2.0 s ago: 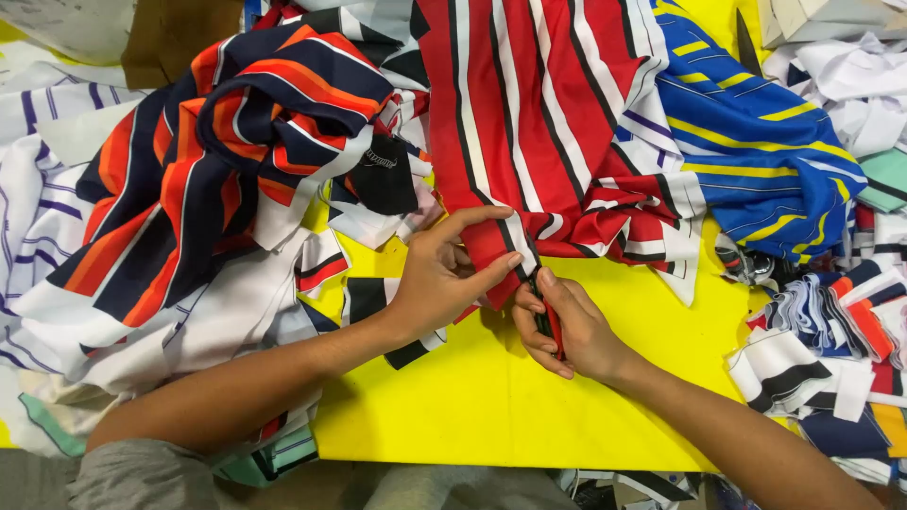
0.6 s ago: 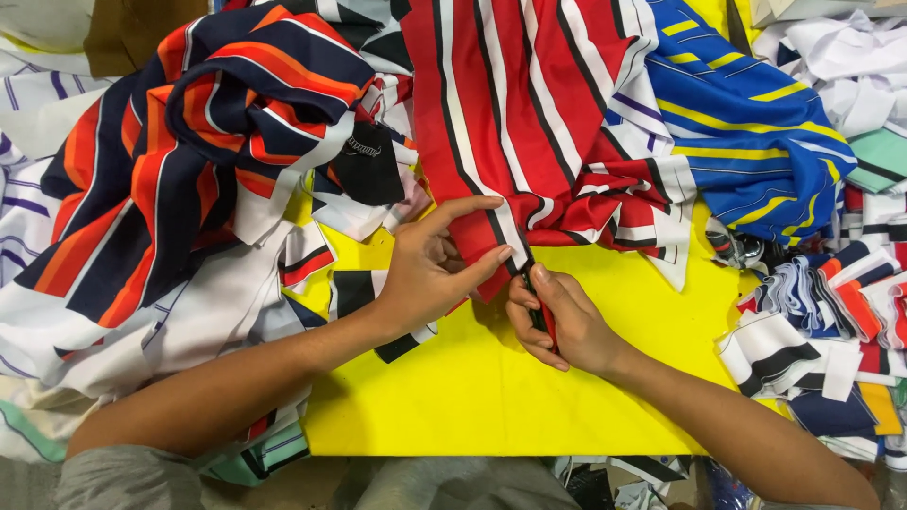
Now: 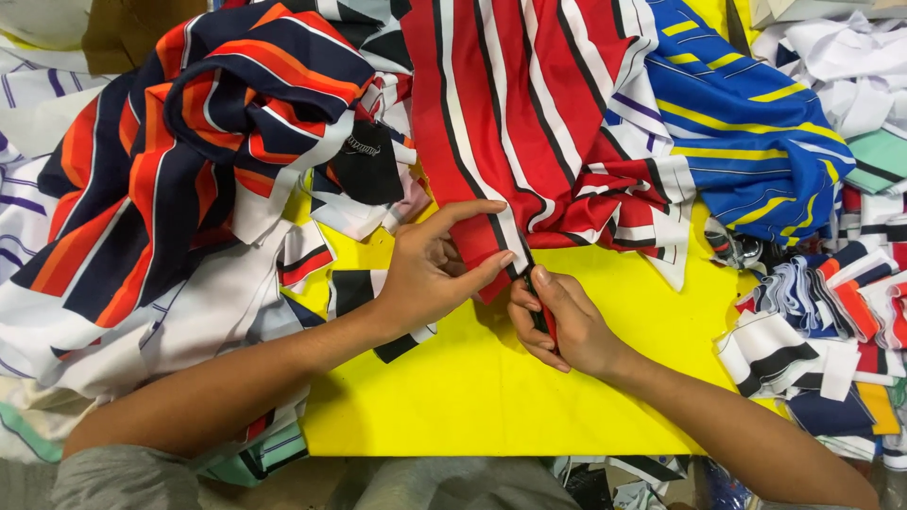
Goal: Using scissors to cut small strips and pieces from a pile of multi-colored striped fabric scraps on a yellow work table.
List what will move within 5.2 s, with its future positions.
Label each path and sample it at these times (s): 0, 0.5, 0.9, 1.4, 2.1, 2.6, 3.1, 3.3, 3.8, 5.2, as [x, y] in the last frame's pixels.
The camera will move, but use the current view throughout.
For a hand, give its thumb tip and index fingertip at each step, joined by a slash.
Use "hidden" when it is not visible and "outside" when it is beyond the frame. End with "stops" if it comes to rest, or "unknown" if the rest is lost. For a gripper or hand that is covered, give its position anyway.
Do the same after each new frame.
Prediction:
scissors with red and green handles: [536, 295] [537, 294] [537, 294] [537, 293] [537, 293] [539, 290] [539, 290] [539, 290] [539, 291] [569, 265]
left hand: [506, 263]/[501, 207] [509, 263]/[501, 204] [509, 267]/[502, 212] [510, 268]/[505, 215] [508, 273]/[507, 219] [511, 274]/[510, 218] [511, 276]/[511, 218] [511, 277]/[513, 222] [510, 277]/[513, 221] [502, 244]/[499, 180]
right hand: [543, 263]/[533, 317] [541, 262]/[531, 315] [544, 266]/[532, 318] [542, 266]/[532, 318] [544, 267]/[531, 320] [547, 265]/[532, 318] [547, 266]/[534, 318] [547, 267]/[533, 319] [546, 268]/[535, 321] [542, 271]/[535, 281]

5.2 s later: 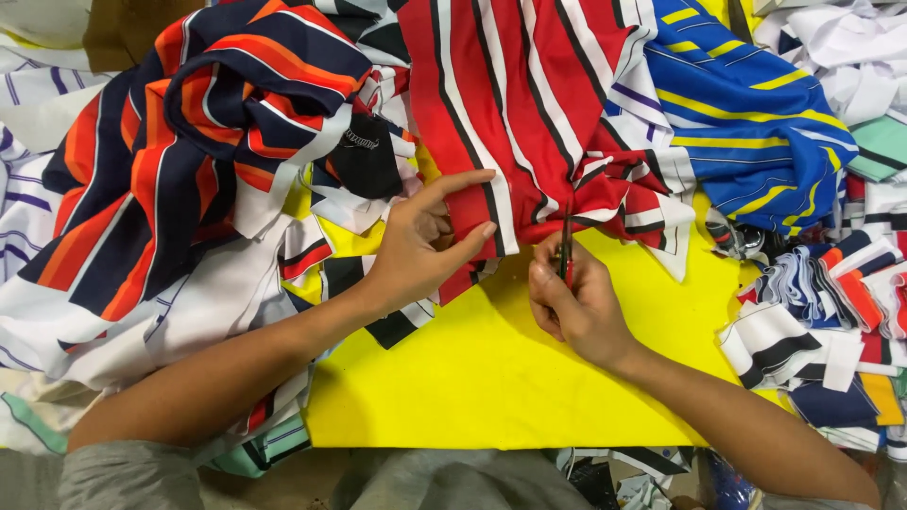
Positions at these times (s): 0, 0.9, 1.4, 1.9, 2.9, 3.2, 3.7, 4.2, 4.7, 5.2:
scissors with red and green handles: [565, 255] [587, 233] [639, 221] [607, 234] [549, 264] [535, 271] [537, 276] [534, 283] stops
left hand: [498, 235]/[494, 171] [520, 248]/[502, 145] [488, 282]/[512, 201] [521, 265]/[528, 198] [494, 234]/[496, 195] [498, 236]/[496, 189] [499, 247]/[496, 192] [498, 253]/[499, 198] stops
right hand: [538, 262]/[533, 272] [554, 236]/[549, 269] [617, 212]/[592, 228] [577, 230]/[564, 242] [564, 259]/[549, 302] [548, 271]/[530, 312] [549, 268]/[550, 318] [542, 272]/[547, 321] stops

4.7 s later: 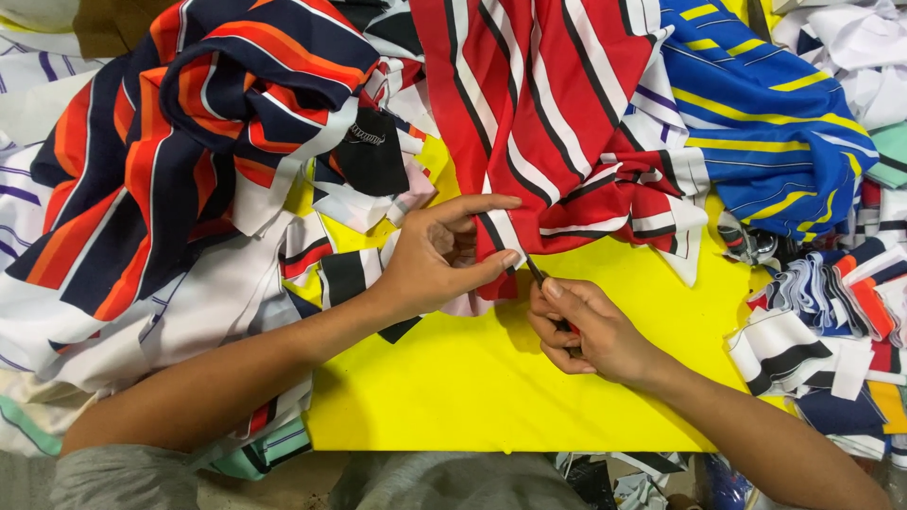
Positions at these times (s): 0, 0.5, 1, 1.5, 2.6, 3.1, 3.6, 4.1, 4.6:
left hand: [512, 257]/[514, 200] [514, 258]/[516, 201] [510, 265]/[516, 208] [513, 266]/[519, 211] [511, 268]/[514, 214] [516, 275]/[522, 218] [516, 270]/[520, 213] [516, 274]/[521, 214] [524, 282]/[533, 217]

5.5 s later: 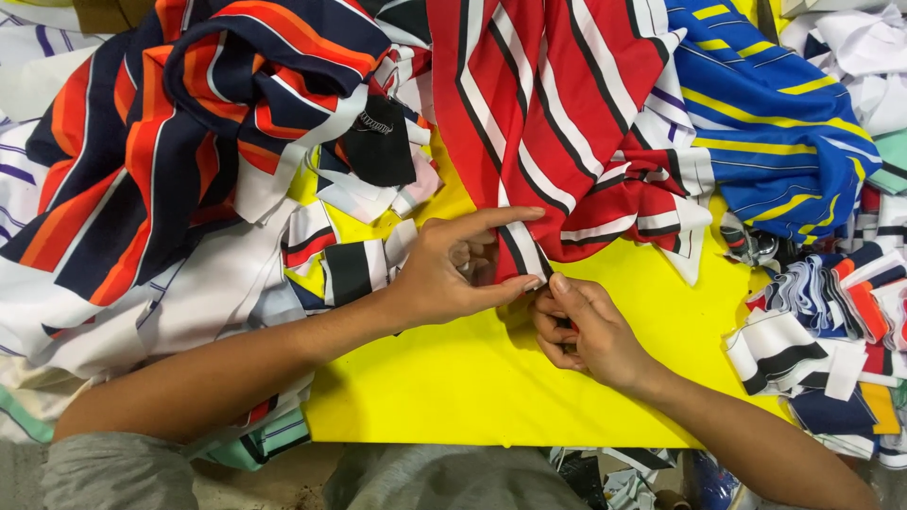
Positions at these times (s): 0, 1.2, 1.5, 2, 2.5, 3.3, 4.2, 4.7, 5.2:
scissors with red and green handles: [551, 280] [550, 279] [550, 278] [612, 245] [695, 239] [659, 242] [677, 218] [666, 229] [653, 238]
left hand: [539, 277]/[547, 201] [532, 282]/[537, 200] [529, 281]/[531, 198] [518, 241]/[523, 196] [524, 262]/[519, 195] [521, 231]/[517, 142] [522, 245]/[509, 189] [529, 254]/[474, 132] [497, 232]/[520, 198]
right hand: [560, 272]/[560, 328] [559, 271]/[552, 329] [559, 272]/[557, 328] [592, 257]/[569, 268] [628, 215]/[664, 247] [581, 257]/[630, 265] [610, 223]/[647, 229] [596, 224]/[631, 233] [583, 237]/[615, 246]

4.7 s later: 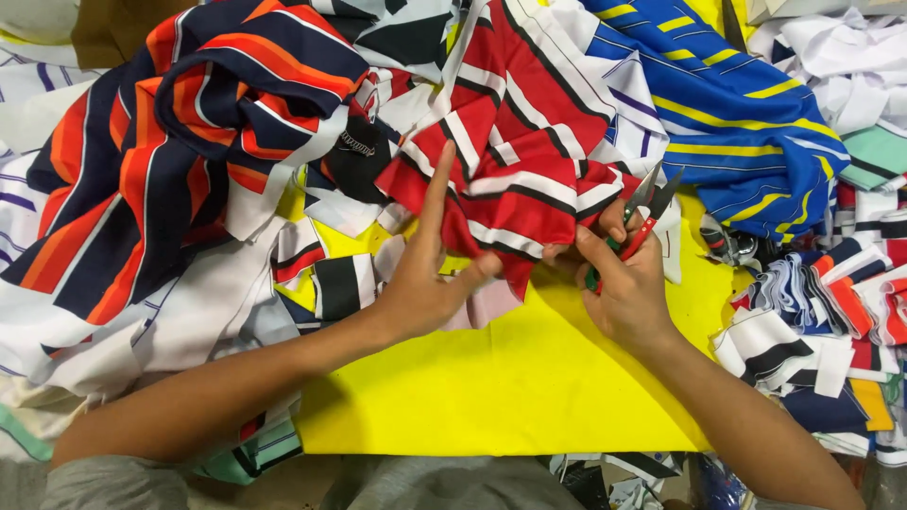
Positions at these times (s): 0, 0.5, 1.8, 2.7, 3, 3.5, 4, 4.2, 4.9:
scissors with red and green handles: [636, 229] [626, 239] [530, 292] [523, 294] [523, 294] [526, 290] stops
left hand: [502, 258]/[447, 144] [475, 239]/[495, 205] [490, 241]/[488, 173] [481, 224]/[454, 140] [498, 256]/[459, 148] [498, 249]/[456, 142] [501, 254]/[460, 145] [507, 258]/[467, 148] [512, 275]/[482, 175]
right hand: [570, 227]/[604, 234] [559, 241]/[590, 248] [542, 283]/[529, 331] [535, 283]/[528, 335] [537, 284]/[532, 336] stops

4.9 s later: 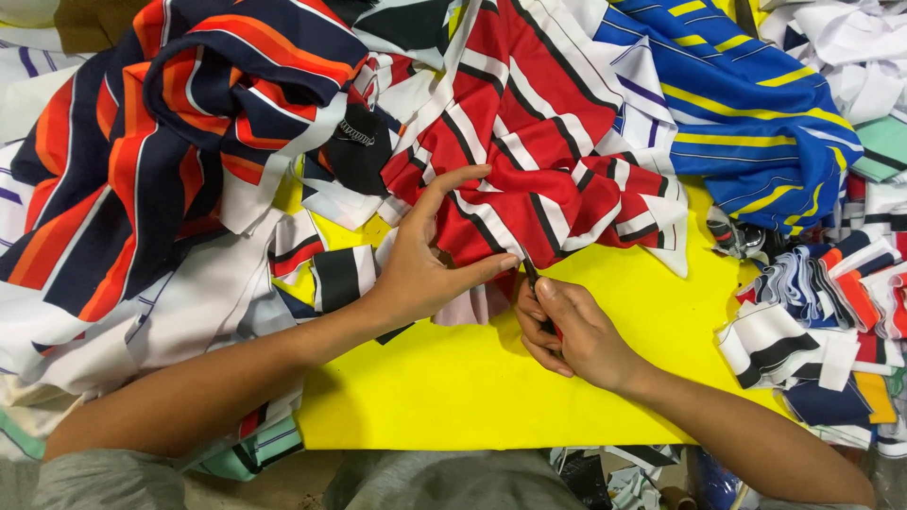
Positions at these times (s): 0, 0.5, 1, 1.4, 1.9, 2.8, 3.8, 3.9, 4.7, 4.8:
left hand: [517, 269]/[487, 166] [514, 263]/[489, 175] [510, 263]/[485, 175] [510, 272]/[490, 182] [508, 278]/[493, 184] [510, 282]/[496, 182] [512, 286]/[499, 185] stops

